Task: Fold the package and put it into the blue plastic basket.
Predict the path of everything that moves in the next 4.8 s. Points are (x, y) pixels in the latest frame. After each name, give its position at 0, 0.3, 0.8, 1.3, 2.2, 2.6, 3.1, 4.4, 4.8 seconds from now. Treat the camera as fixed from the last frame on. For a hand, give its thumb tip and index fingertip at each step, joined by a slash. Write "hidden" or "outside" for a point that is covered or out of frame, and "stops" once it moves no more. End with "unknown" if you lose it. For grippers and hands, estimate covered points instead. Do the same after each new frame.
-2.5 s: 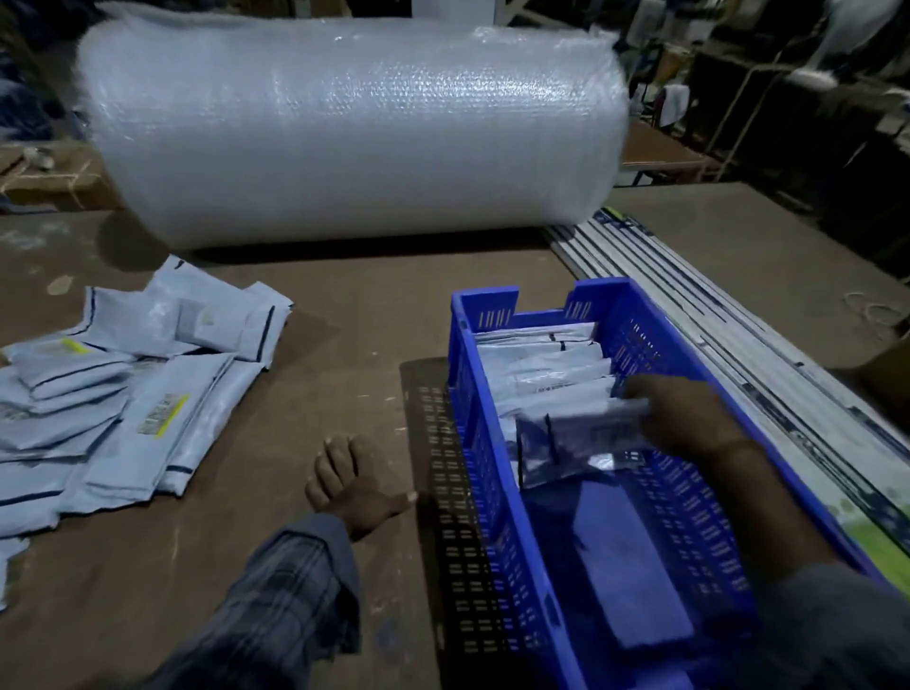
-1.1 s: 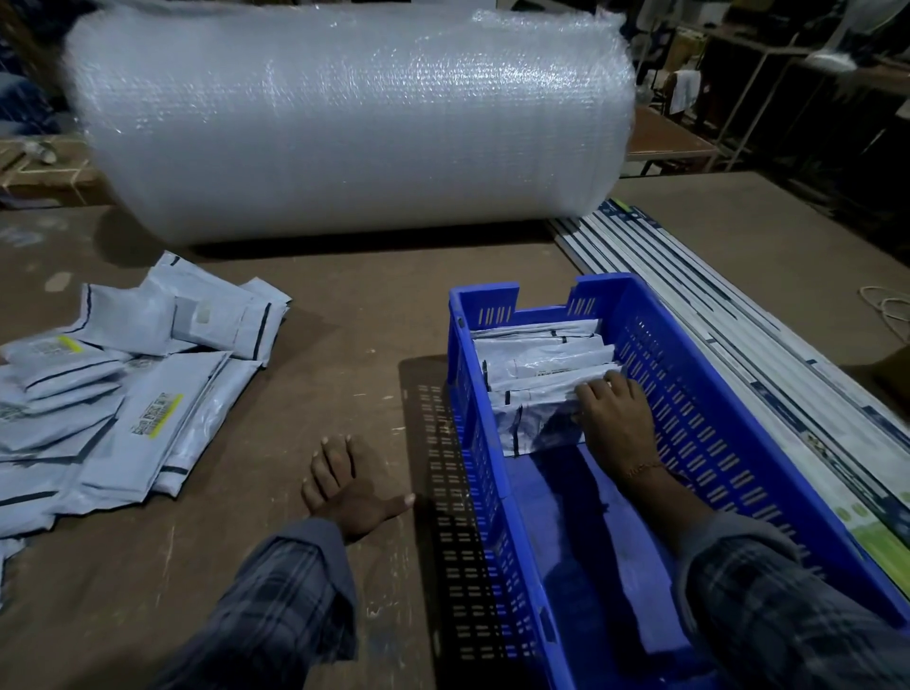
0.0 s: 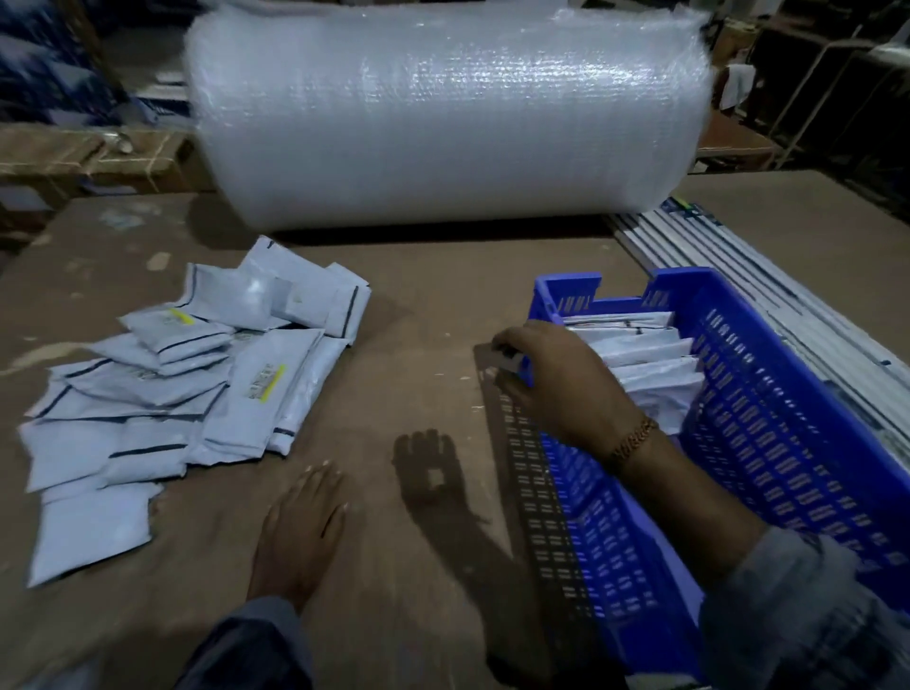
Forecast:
white mailer with yellow-marked label: (259, 388) (259, 388) (259, 388) (275, 391) (339, 526) (334, 544) (320, 544) (345, 542) (339, 545)
flat white mailer with barcode label: hidden hidden hidden (268, 453) (333, 477) (336, 492) (311, 445) (300, 442) (300, 442)
left hand: (341, 502)/(338, 478) (251, 515)/(251, 494) (208, 517)/(214, 487) (205, 513)/(212, 487) (313, 530)/(322, 491) (302, 521)/(316, 492) (261, 483)/(253, 452) (336, 552)/(334, 501) (320, 545)/(326, 498)
right hand: (493, 373)/(497, 345) (355, 418)/(363, 401) (249, 422)/(275, 429) (288, 425)/(293, 430) (386, 519)/(398, 494) (329, 587)/(385, 511) (328, 592)/(373, 522) (364, 527)/(376, 483) (354, 536)/(366, 490)

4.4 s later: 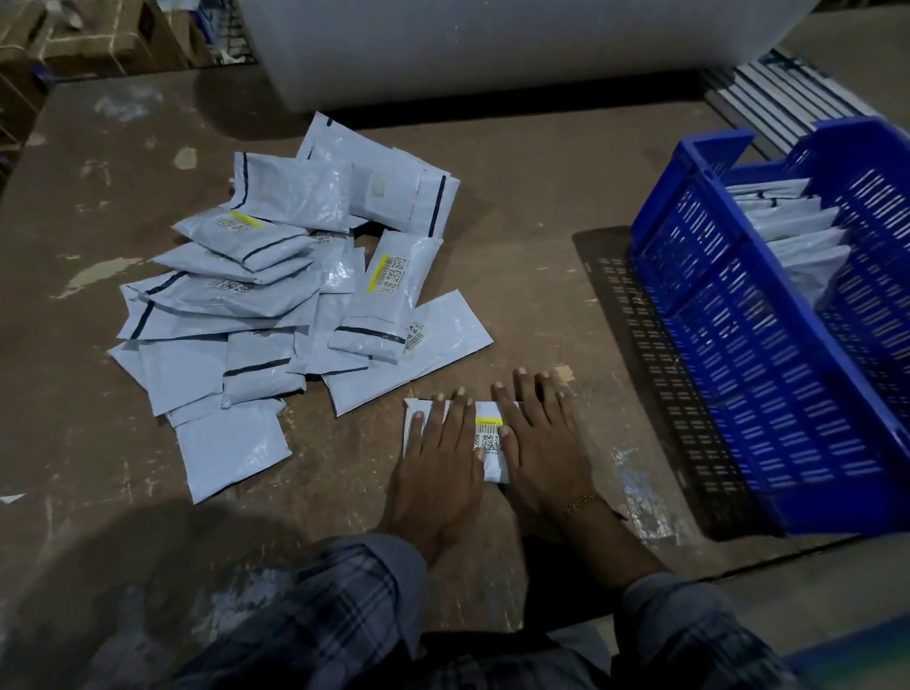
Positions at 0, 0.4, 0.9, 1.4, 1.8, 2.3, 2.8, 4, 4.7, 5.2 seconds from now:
white mailer with yellow-marked label: (481, 441) (478, 444) (475, 445) (473, 449) (486, 454) (585, 371) outside (780, 305) (821, 296) (821, 296)
left hand: (479, 451)/(463, 404) (468, 445)/(458, 401) (464, 459)/(463, 411) (451, 446)/(444, 403) (473, 462)/(438, 421) (529, 385)/(486, 342) (582, 348)/(529, 323) (584, 353)/(529, 320) (450, 407)/(425, 397) (356, 421)/(345, 409)
right hand: (507, 426)/(509, 383) (501, 434)/(501, 390) (497, 436)/(500, 391) (497, 444)/(496, 397) (493, 479)/(500, 424) (662, 382)/(653, 358) outside (806, 294)/(831, 256) (694, 258)/(677, 234) (432, 354)/(432, 335)

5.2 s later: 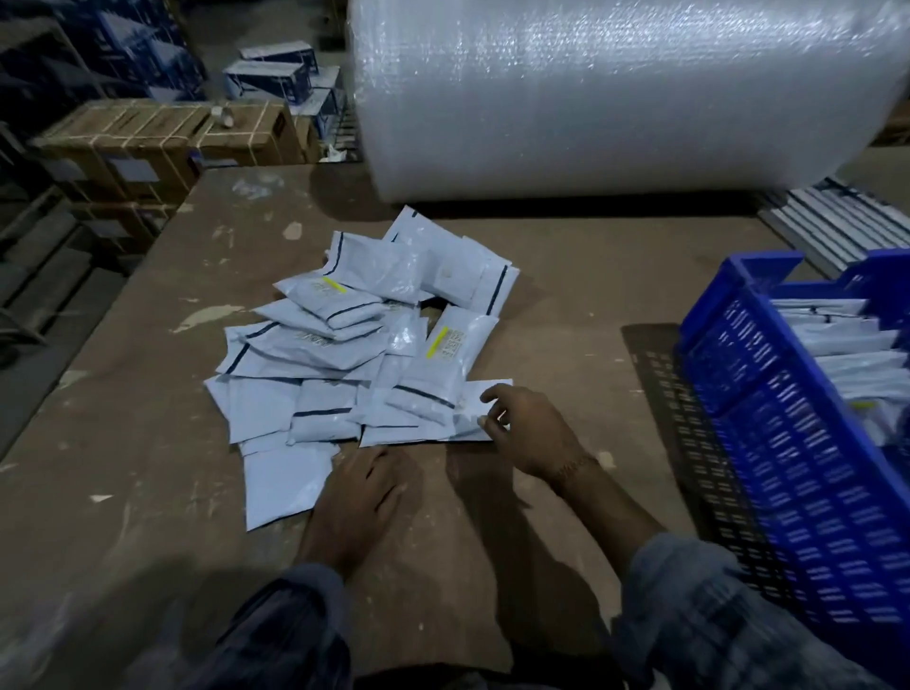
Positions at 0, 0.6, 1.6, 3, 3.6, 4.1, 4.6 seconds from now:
white mailer with black stripe and yellow mark: (442, 363) (445, 371) (537, 488) (528, 515) stops
left hand: (402, 475)/(392, 462) (394, 481)/(396, 467) (456, 475)/(453, 453) (502, 482)/(493, 442) (512, 498)/(500, 453) (512, 506)/(502, 461) (524, 522)/(511, 467)
right hand: (481, 422)/(482, 404) (460, 407)/(478, 395) (550, 503)/(575, 457) (552, 484)/(560, 448) (555, 492)/(563, 454) (552, 498)/(558, 459) (548, 501)/(553, 464)

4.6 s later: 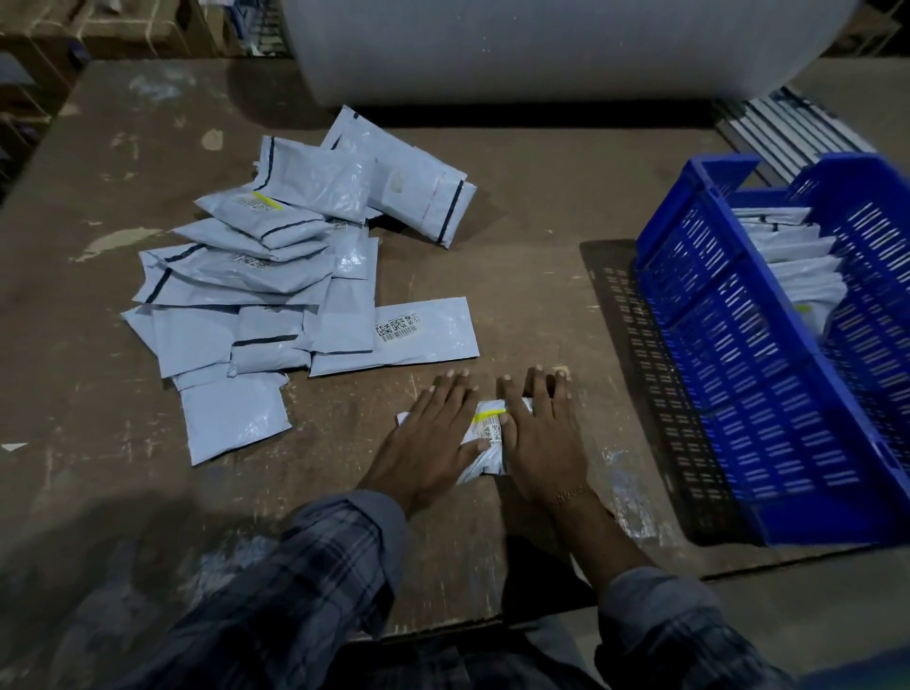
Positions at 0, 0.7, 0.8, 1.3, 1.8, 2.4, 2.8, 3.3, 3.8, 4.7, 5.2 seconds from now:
white mailer with black stripe and yellow mark: (488, 435) (487, 439) (487, 438) (486, 444) (499, 448) (709, 313) outside (792, 330) (781, 334) (822, 328) (822, 328)
left hand: (484, 435)/(470, 385) (471, 427)/(456, 382) (470, 424)/(457, 379) (473, 430)/(470, 386) (495, 445)/(447, 400) (653, 300)/(636, 276) (597, 368)/(565, 333) (614, 392)/(534, 345) (598, 394)/(536, 345) (440, 404)/(408, 391) (382, 403)/(383, 387)
right hand: (507, 414)/(512, 380) (507, 408)/(517, 375) (507, 404)/(515, 371) (506, 414)/(514, 379) (525, 454)/(534, 426) (772, 337)/(773, 295) outside (837, 341)/(825, 325) (827, 335)/(819, 316) (637, 278)/(630, 253) (453, 381)/(440, 346)

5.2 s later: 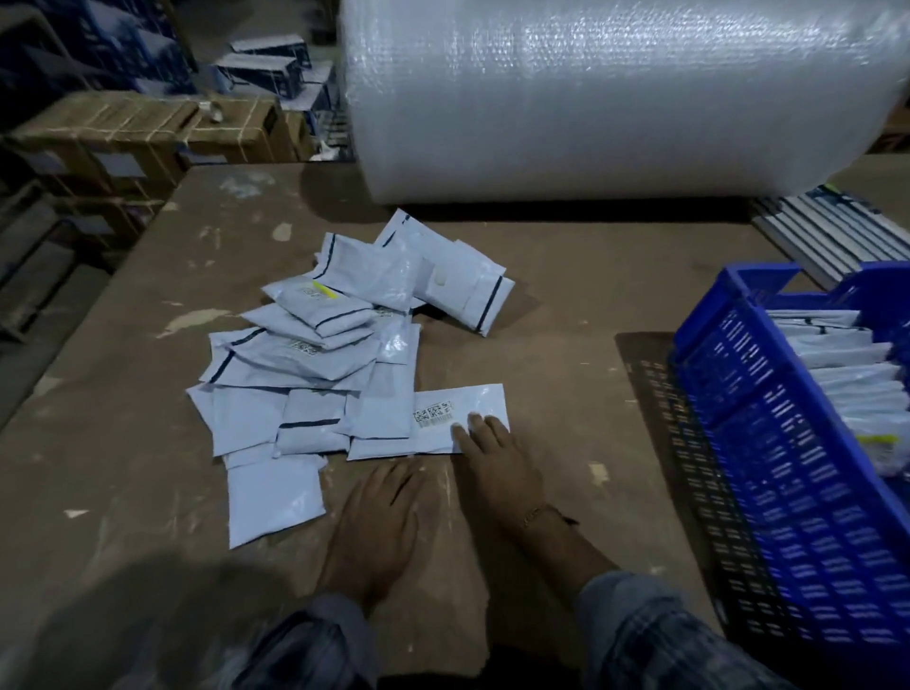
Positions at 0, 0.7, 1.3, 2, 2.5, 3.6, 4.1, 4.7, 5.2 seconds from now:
flat white mailer with barcode label: (431, 421) (513, 498) (498, 534) (505, 530) (508, 532) (519, 549) (507, 549) (502, 561) (495, 588)
left hand: (416, 497)/(417, 476) (413, 505)/(417, 478) (464, 526)/(456, 480) (487, 513)/(482, 465) (489, 512)/(473, 467) (506, 548)/(495, 494) (480, 532)/(467, 478) (473, 561)/(460, 501) (474, 544)/(451, 492)
right hand: (486, 474)/(474, 436) (478, 571)/(490, 511) (505, 522)/(536, 488) (524, 501)/(520, 457) (525, 520)/(525, 474) (535, 523)/(530, 477) (534, 542)/(532, 491) (536, 548)/(520, 497) (515, 539)/(518, 490)

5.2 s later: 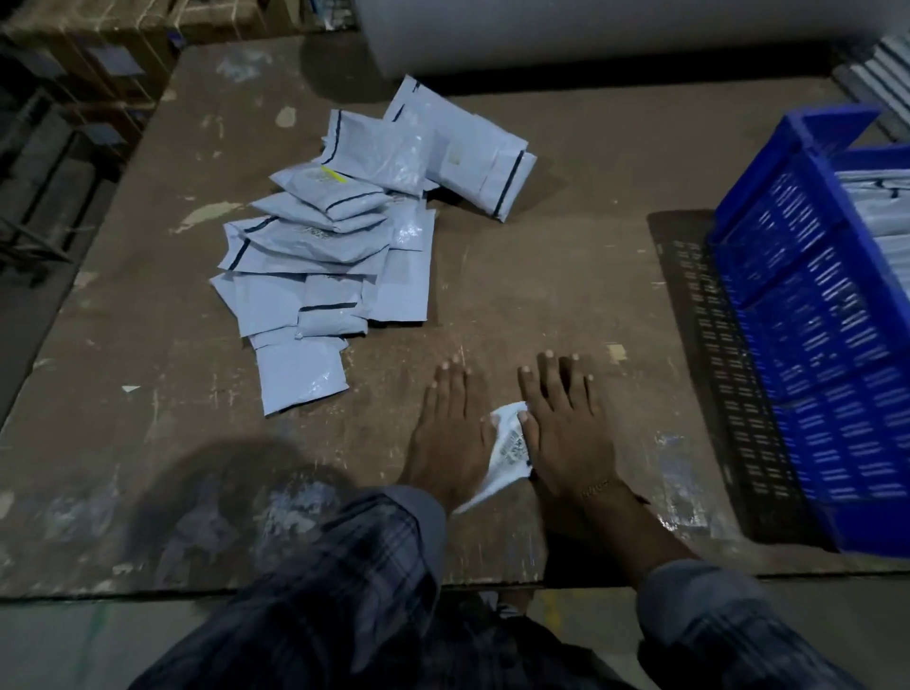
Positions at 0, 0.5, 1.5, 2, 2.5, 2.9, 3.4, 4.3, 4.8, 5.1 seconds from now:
flat white mailer with barcode label: (508, 450) (490, 448) (902, 253) outside outside outside outside hidden hidden hidden
plain white mailer: (301, 373) (301, 373) (301, 373) (301, 373) (301, 373) (301, 373) (301, 373) (301, 373) (302, 373) (312, 354)
left hand: (489, 414)/(467, 369) (436, 373)/(416, 341) (609, 349)/(562, 327) (666, 360)/(582, 309) (679, 362)/(579, 309) (655, 359)/(583, 310) (469, 397)/(460, 365) unknown
right hand: (529, 411)/(533, 368) (530, 446)/(544, 399) outside outside outside outside (825, 236)/(819, 227) (299, 368)/(295, 359) (283, 378)/(271, 371) (308, 349)/(301, 345)

